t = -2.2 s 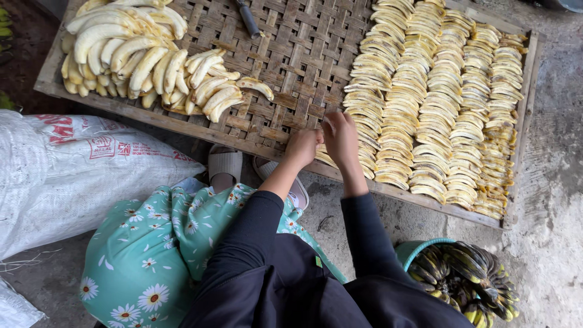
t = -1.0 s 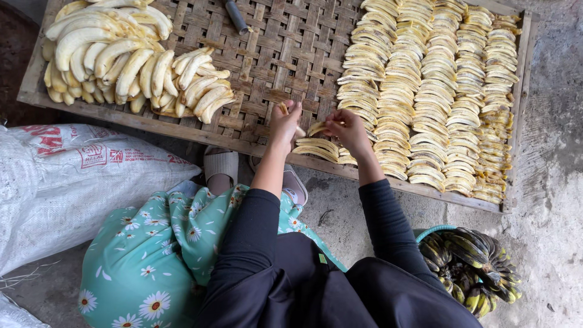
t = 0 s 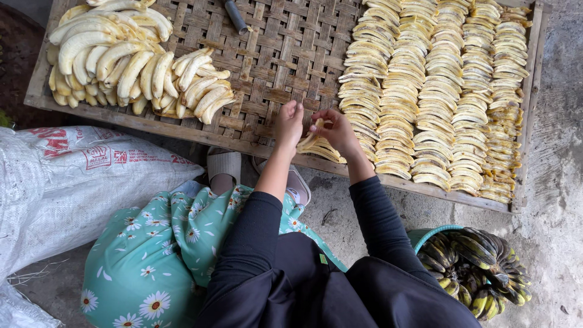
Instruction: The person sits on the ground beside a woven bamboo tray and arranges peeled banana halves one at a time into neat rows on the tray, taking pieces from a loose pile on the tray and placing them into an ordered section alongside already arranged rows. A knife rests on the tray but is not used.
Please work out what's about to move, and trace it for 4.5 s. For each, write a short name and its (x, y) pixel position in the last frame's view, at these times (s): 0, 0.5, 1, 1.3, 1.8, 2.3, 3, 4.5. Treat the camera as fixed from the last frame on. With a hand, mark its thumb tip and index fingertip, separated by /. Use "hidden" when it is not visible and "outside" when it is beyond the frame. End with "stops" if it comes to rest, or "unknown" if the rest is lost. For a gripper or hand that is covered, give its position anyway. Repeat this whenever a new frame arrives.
pale split banana piece: (211, 96) (211, 96) (222, 95) (240, 83) (303, 106) (305, 98) (305, 101) (317, 106)
bunch of peeled banana slices: hidden hidden hidden hidden hidden (216, 100) (216, 100) (222, 86)
left hand: (299, 100)/(299, 97) (214, 108)/(201, 77) (215, 99)/(213, 92) (250, 90)/(248, 79) (306, 117)/(295, 109) (314, 106)/(304, 99) (294, 75)/(307, 73) (222, 90)/(216, 70)
right hand: (312, 127)/(313, 118) (319, 115)/(313, 111) (306, 124)/(307, 119) (311, 113)/(309, 111) (325, 119)/(322, 115) (312, 100)/(313, 93) (319, 103)/(317, 97) (320, 109)/(323, 105)

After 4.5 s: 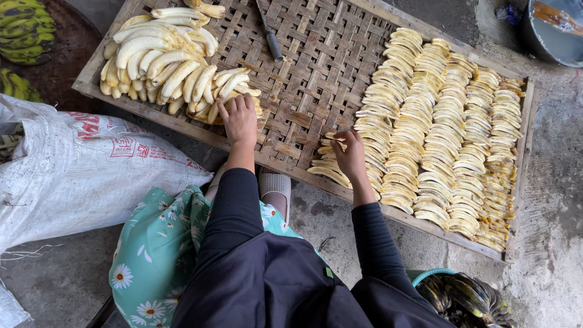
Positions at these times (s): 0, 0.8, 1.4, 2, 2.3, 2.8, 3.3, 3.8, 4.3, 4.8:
bunch of peeled banana slices: (250, 106) (253, 112) (313, 119) (313, 102) (320, 114) (307, 127) (319, 125) (308, 130) stops
thin banana slice: hidden hidden hidden hidden hidden hidden hidden (322, 113) (334, 118) (335, 123)
left hand: (246, 110)/(244, 92) (254, 118)/(246, 106) (322, 119)/(313, 110) (321, 91)/(312, 88) (327, 102)/(322, 98) (318, 110)/(313, 113) (323, 105)/(328, 109) (322, 117)/(316, 117) (314, 123)/(309, 118) (317, 121)/(313, 118)
right hand: (333, 141)/(337, 137) (340, 153)/(342, 151) (325, 113)/(325, 111) (339, 132)/(337, 130) (336, 115)/(327, 115) (335, 117)/(332, 116) (328, 123)/(328, 115) (321, 121)/(322, 110) (333, 113)/(336, 110) (331, 116)/(334, 109)

